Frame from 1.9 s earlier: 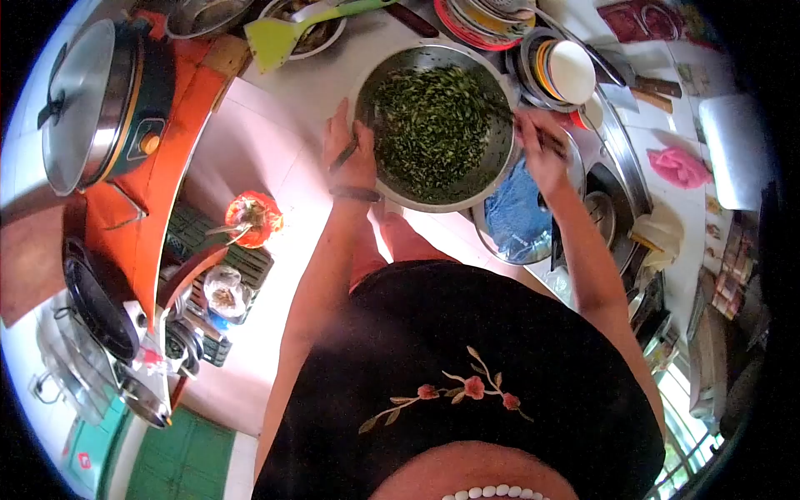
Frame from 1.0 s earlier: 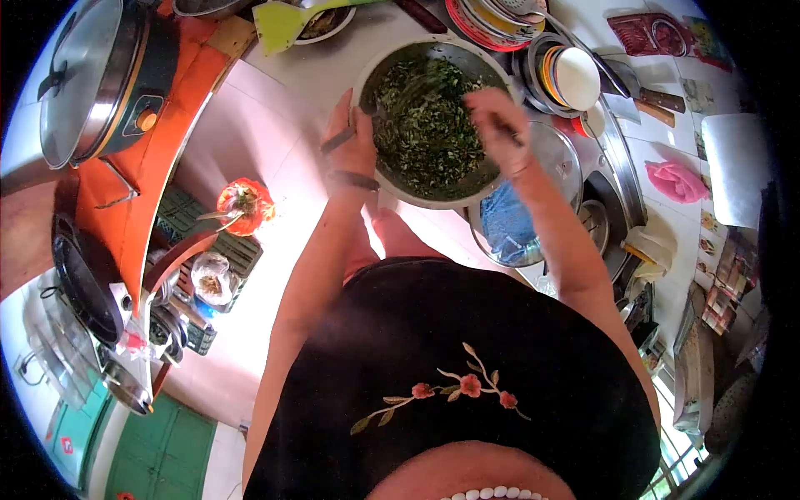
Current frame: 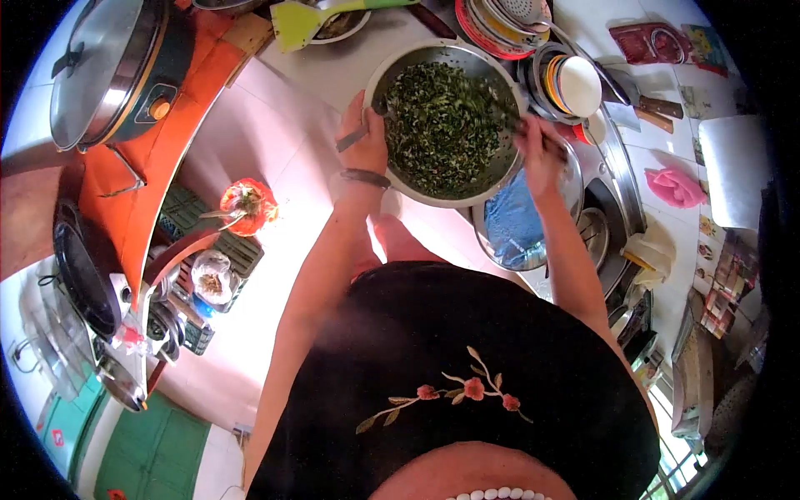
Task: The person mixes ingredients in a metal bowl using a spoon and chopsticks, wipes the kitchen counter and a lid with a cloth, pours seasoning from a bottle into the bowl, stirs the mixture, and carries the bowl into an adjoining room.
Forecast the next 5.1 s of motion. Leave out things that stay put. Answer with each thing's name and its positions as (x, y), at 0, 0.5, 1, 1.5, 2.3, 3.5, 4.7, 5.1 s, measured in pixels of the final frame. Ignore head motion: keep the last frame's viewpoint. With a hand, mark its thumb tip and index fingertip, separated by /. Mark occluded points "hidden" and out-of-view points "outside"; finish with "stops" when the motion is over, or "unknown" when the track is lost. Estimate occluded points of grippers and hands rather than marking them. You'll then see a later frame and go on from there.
pair of dark chopsticks: (525, 130) (535, 129) (567, 82) (533, 167) (515, 198) (498, 179) (484, 190) (497, 190)
metal spoon: (359, 134) (360, 124) (389, 58) (354, 130) (404, 72) (364, 132) (361, 106) (362, 110)
left hand: (369, 109)/(361, 93) (372, 105)/(358, 92) (402, 65)/(395, 48) (370, 115)/(362, 106) (422, 69)/(438, 54) (371, 112)/(366, 119) (372, 86)/(372, 82) (373, 88)/(372, 85)
right hand: (524, 132)/(520, 131) (537, 117)/(526, 115) (558, 69)/(548, 74) (529, 150)/(514, 153) (512, 191)/(505, 189) (496, 161)/(485, 159) (488, 181)/(479, 179) (499, 177)/(489, 174)

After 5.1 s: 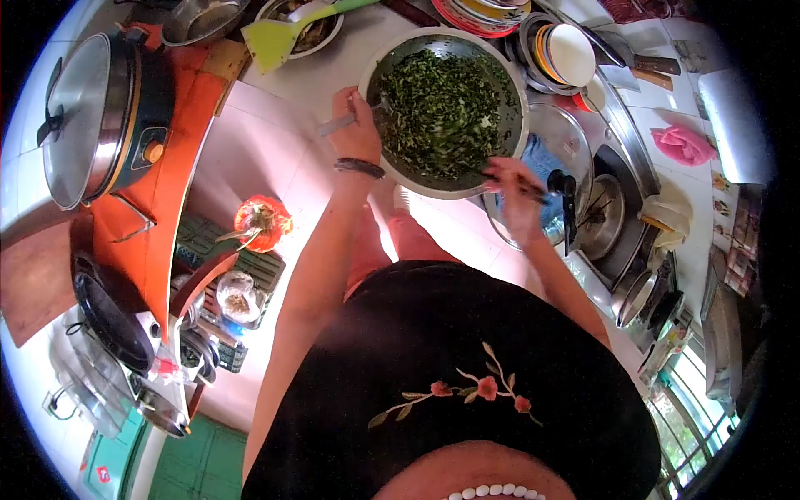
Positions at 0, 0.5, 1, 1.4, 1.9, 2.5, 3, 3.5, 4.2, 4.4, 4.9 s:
large metal bowl of chopped greens: (444, 112) (449, 115) (455, 116) (455, 116) (455, 114) (453, 114) (453, 116) (453, 117) (429, 125) (430, 123) (423, 129)
pair of dark chopsticks: (502, 177) (490, 154) (488, 75) (506, 144) (524, 169) (473, 166) (488, 133) (502, 159) (457, 208) (451, 211) (455, 204)
metal spoon: (352, 119) (359, 119) (348, 134) (358, 127) (356, 118) (356, 120) (357, 120) (371, 131) (345, 93) (351, 85) (365, 64)
left hand: (360, 95)/(358, 92) (364, 94)/(361, 94) (343, 107)/(357, 126) (355, 105)/(360, 122) (358, 94)/(360, 99) (358, 97)/(361, 102) (358, 97)/(357, 100) (377, 128)/(358, 111) (359, 87)/(355, 75) (359, 78)/(357, 69) (382, 68)/(374, 51)
right hand: (503, 165)/(492, 162) (484, 148)/(476, 150) (476, 64)/(466, 68) (504, 138)/(496, 141) (513, 165)/(510, 159) (464, 158)/(458, 157) (472, 127)/(468, 124) (502, 157)/(497, 146) (459, 212)/(434, 182) (456, 209)/(429, 175) (518, 71)/(460, 76)

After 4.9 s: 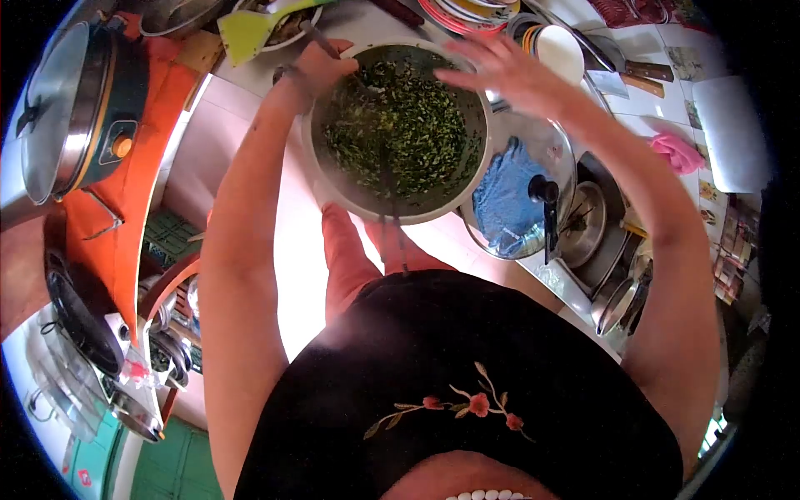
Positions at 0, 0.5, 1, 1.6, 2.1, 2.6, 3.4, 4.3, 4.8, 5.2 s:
large metal bowl of chopped greens: (398, 129) (400, 139) (419, 125) (422, 116) (418, 123) (422, 125) (425, 125) (419, 123) stops
metal spoon: (340, 59) (350, 56) (354, 92) (332, 106) (339, 76) (328, 110) (339, 119) (337, 100) (335, 121) (344, 113)
left hand: (358, 62)/(351, 45) (370, 67)/(373, 49) (350, 82)/(340, 70) (345, 101)/(342, 94) (357, 73)/(354, 59) (353, 100)/(343, 89) (347, 109)/(340, 102) (340, 86)/(337, 85) (356, 99)/(340, 89) (313, 172)/(277, 132)
right hand: (502, 68)/(439, 71) (476, 74)/(442, 80) (465, 192)/(463, 173) (442, 137)/(449, 115) (472, 66)/(427, 48) (479, 196)/(466, 183) (529, 159)/(519, 118) (456, 236)/(461, 192) (436, 145)/(446, 111) (536, 118)/(475, 93)

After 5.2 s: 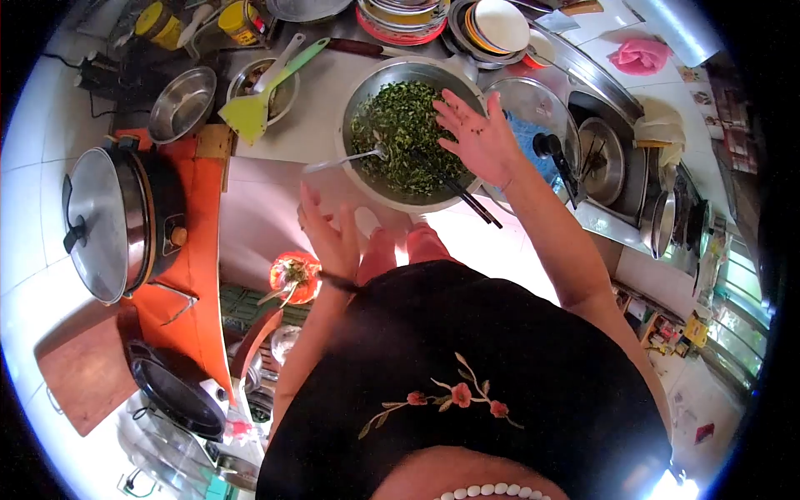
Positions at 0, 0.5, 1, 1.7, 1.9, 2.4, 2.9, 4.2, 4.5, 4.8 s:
pair of dark chopsticks: (469, 199) (469, 199) (469, 199) (469, 199) (467, 201) (472, 191) (461, 185) (461, 186) (429, 153) (446, 189)
metal spoon: (345, 160) (345, 160) (345, 160) (344, 152) (340, 134) (356, 90) (357, 94) stops
left hand: (347, 203)/(308, 183) (434, 134)/(420, 110) (376, 152)/(359, 117) (326, 155)/(328, 152) (316, 143)/(322, 139) (347, 90)/(349, 82) (355, 99)/(339, 97) stops
right hand: (495, 92)/(443, 93) (493, 102)/(440, 107) (503, 156)/(490, 118) (489, 182)/(468, 150) (465, 209)/(446, 176) (455, 186)/(445, 179) (442, 177)/(434, 162) (455, 171)/(447, 164) (419, 145)/(410, 137) (433, 176)/(423, 171)

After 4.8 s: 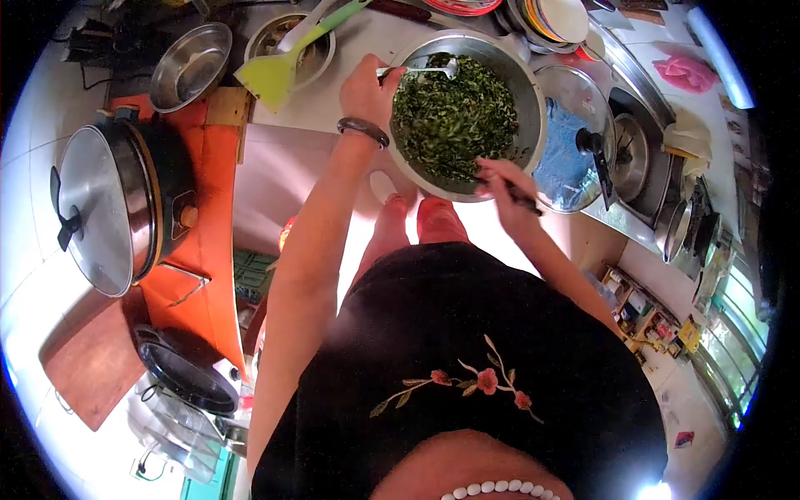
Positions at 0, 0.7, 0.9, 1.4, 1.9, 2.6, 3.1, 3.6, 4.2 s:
pair of dark chopsticks: (502, 185) (534, 153) (476, 183) (503, 143) (529, 77) (521, 79) (553, 139) (537, 178) (523, 187)
metal spoon: (416, 70) (422, 68) (423, 68) (427, 68) (429, 131) (425, 149) (415, 111) (421, 123) (430, 130)
left hand: (406, 70)/(383, 71) (406, 70)/(384, 73) (407, 70)/(384, 73) (405, 74)/(384, 79) (399, 141)/(386, 145) (393, 167)/(386, 174) (391, 126)/(380, 121) (414, 135)/(402, 141) (423, 147)/(413, 151)
right hand: (491, 169)/(479, 162) (529, 138)/(519, 129) (466, 175)/(458, 167) (488, 135)/(481, 128) (523, 68)/(510, 66) (506, 75)/(495, 76) (541, 134)/(534, 129) (533, 174)/(526, 161) (534, 191)/(515, 155)

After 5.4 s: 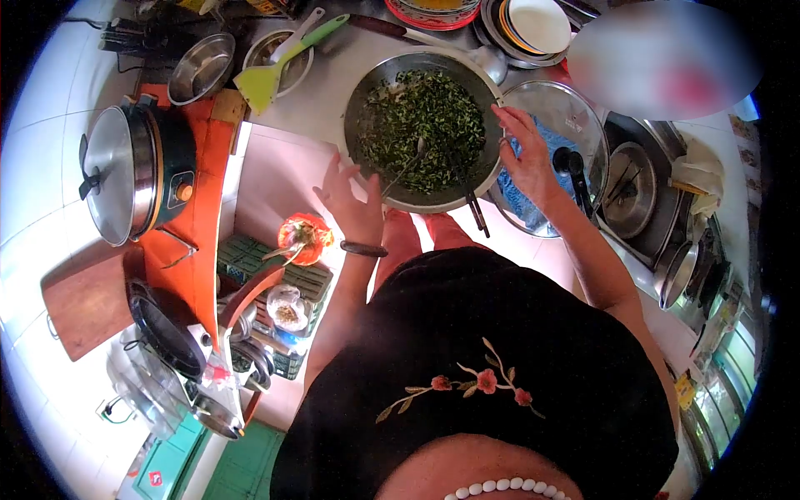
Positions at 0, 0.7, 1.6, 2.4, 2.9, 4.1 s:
glass lid with black handle: (549, 159) (549, 159) (551, 162) (622, 214) (641, 196) (170, 337)
left hand: (372, 180)/(356, 167) (407, 128)/(415, 109) (469, 254)/(465, 219) (562, 243)/(559, 221) (574, 210)/(578, 180) (325, 373)/(318, 368)
right hand: (505, 142)/(496, 109) (555, 93)/(494, 82) (570, 202)/(605, 171) (649, 247)/(677, 224) (674, 234)/(693, 210) (153, 359)/(126, 357)

